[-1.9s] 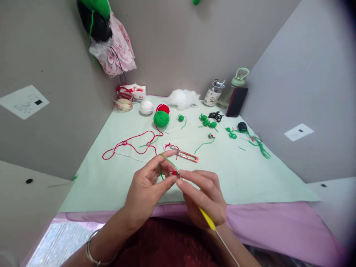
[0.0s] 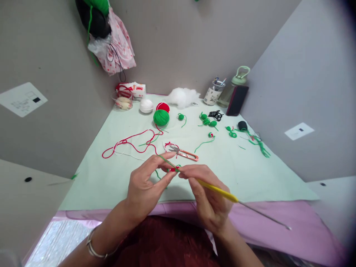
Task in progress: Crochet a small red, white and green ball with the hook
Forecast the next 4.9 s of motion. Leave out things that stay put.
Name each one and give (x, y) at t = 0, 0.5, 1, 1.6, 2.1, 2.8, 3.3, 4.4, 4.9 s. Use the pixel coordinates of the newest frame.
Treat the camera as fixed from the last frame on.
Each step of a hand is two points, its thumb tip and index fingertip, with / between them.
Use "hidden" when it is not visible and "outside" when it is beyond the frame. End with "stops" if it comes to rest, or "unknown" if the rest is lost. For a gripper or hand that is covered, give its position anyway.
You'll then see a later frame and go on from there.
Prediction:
yellow-handled crochet hook: (214, 188) (190, 210) (212, 170) (209, 192) (210, 188) (209, 206) (209, 206) (180, 216) (184, 209)
small red, white and green crochet piece: (175, 169) (175, 173) (176, 173) (174, 171) (175, 171) (174, 169) (172, 168) (169, 168) (167, 166)
left hand: (174, 169)/(176, 156) (180, 173)/(176, 157) (180, 173)/(176, 155) (176, 172)/(173, 155) (175, 172)/(172, 155) (173, 171)/(169, 151) (168, 171)/(168, 153) (168, 169)/(166, 153) (167, 168)/(167, 151)
right hand: (192, 179)/(183, 179) (180, 186)/(169, 181) (197, 170)/(190, 170) (188, 178)/(181, 178) (188, 177)/(183, 176) (190, 189)/(179, 182) (190, 192)/(180, 184) (170, 191)/(160, 187) (176, 181)/(167, 177)

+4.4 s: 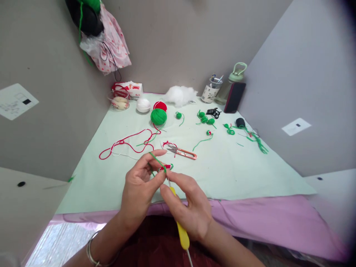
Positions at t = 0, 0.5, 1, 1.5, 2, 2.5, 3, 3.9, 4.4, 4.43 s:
yellow-handled crochet hook: (178, 217) (181, 209) (183, 198) (187, 198) (200, 194) (205, 192) (205, 195) (208, 183) (208, 186) (208, 186)
left hand: (165, 169)/(163, 153) (164, 168)/(164, 151) (170, 168)/(166, 150) (169, 167)/(164, 148) (172, 170)/(170, 149) (166, 169)/(167, 153) (171, 167)/(170, 149) (168, 170)/(171, 153) (171, 169)/(170, 148) (171, 169)/(171, 148)
right hand: (167, 191)/(157, 187) (173, 181)/(164, 177) (173, 182)/(161, 176) (177, 182)/(169, 173) (178, 182)/(171, 176) (183, 179)/(175, 181) (182, 182)/(175, 182) (186, 176)/(183, 176) (186, 178)/(182, 179) (185, 178)/(182, 179)

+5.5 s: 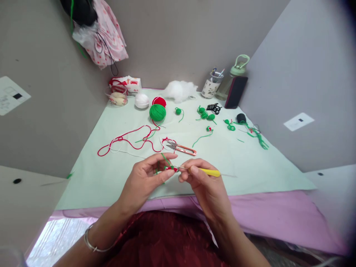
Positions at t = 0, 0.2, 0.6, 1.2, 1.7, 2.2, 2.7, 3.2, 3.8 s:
yellow-handled crochet hook: (206, 171) (209, 176) (210, 177) (215, 190) (212, 192) (214, 193) (213, 193) (211, 193) (210, 189)
left hand: (175, 170)/(176, 158) (176, 170)/(176, 158) (174, 170)/(173, 161) (174, 169)/(172, 160) (174, 168)/(170, 155) (174, 168)/(169, 152) (174, 168)/(170, 168) (174, 168)/(169, 168) (178, 170)/(172, 160)
right hand: (190, 167)/(187, 169) (188, 168)/(185, 169) (188, 171)/(183, 171) (194, 175)/(188, 175) (189, 179)/(183, 181) (190, 180)/(184, 182) (189, 180)/(183, 181) (188, 179)/(182, 181) (185, 175)/(180, 172)

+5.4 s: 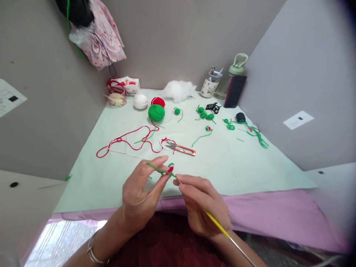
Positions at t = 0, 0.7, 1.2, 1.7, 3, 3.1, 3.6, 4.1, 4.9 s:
yellow-handled crochet hook: (209, 215) (200, 214) (195, 207) hidden (209, 203) (212, 193) (209, 171) (209, 181) (209, 170)
small red, white and green crochet piece: (169, 169) (169, 169) (169, 170) (172, 181) (164, 171) (164, 171) (166, 173) (177, 175) (176, 176)
left hand: (166, 174)/(167, 156) (166, 172)/(164, 158) (170, 170)/(164, 152) (178, 183)/(181, 156) (167, 172)/(169, 148) (165, 173)/(171, 150) (168, 175)/(173, 156) (178, 174)/(176, 158) (180, 174)/(180, 162)
right hand: (186, 194)/(177, 187) (182, 194)/(170, 188) (180, 188)/(167, 182) unknown

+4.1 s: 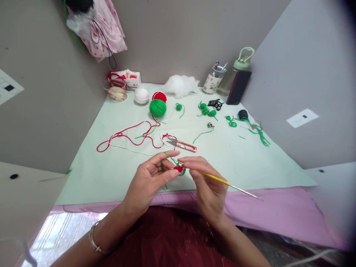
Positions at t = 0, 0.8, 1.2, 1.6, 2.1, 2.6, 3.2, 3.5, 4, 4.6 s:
yellow-handled crochet hook: (212, 177) (212, 165) (209, 165) (205, 175) (204, 171) (203, 163) (211, 158) (213, 167) (204, 168) (201, 167)
small red, white and green crochet piece: (179, 170) (178, 171) (178, 171) (177, 169) (175, 167) (178, 169) (171, 168) (173, 169) (173, 173) (176, 175)
left hand: (180, 169)/(178, 154) (182, 169)/(182, 157) (181, 169)/(176, 144) (180, 166)/(176, 147) (176, 161)/(172, 141) (178, 164)/(177, 146) (175, 160)/(172, 143) (178, 161)/(179, 149) (178, 162)/(177, 147) (180, 163)/(176, 145)
right hand: (191, 168)/(184, 167) (192, 160)/(184, 160) (190, 164)/(184, 164) (182, 168)/(174, 162) (184, 163)/(176, 161) (187, 159)/(181, 158) (191, 158)/(182, 158) (190, 162)/(184, 159) (183, 163)/(175, 160) (184, 161)/(177, 160)

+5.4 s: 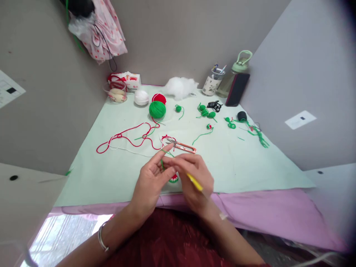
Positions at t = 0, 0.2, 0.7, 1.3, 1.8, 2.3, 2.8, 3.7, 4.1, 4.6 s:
yellow-handled crochet hook: (192, 179) (213, 169) (208, 164) (193, 121) (187, 122) (188, 126) (183, 127) (184, 126) (182, 127) (179, 130)
small red, white and green crochet piece: (173, 178) (167, 175) (172, 179) (168, 147) (163, 134) (166, 139) (167, 136) (169, 134) (166, 134) (165, 132)
left hand: (179, 163)/(174, 144) (176, 163)/(177, 150) (180, 167)/(179, 148) (176, 139)/(174, 131) (178, 129)/(177, 130) (171, 129)/(166, 132) (169, 125)/(161, 129) (171, 131)/(165, 131) (171, 132)/(167, 131) (172, 131)/(168, 130)
right hand: (181, 166)/(173, 162) (191, 164)/(185, 160) (189, 160)/(182, 158) (181, 128)/(175, 124) (179, 124)/(178, 134) (172, 132)/(175, 128) (170, 131)/(174, 133) (172, 129)/(175, 132) (172, 128)/(175, 131) (167, 132)/(171, 135)

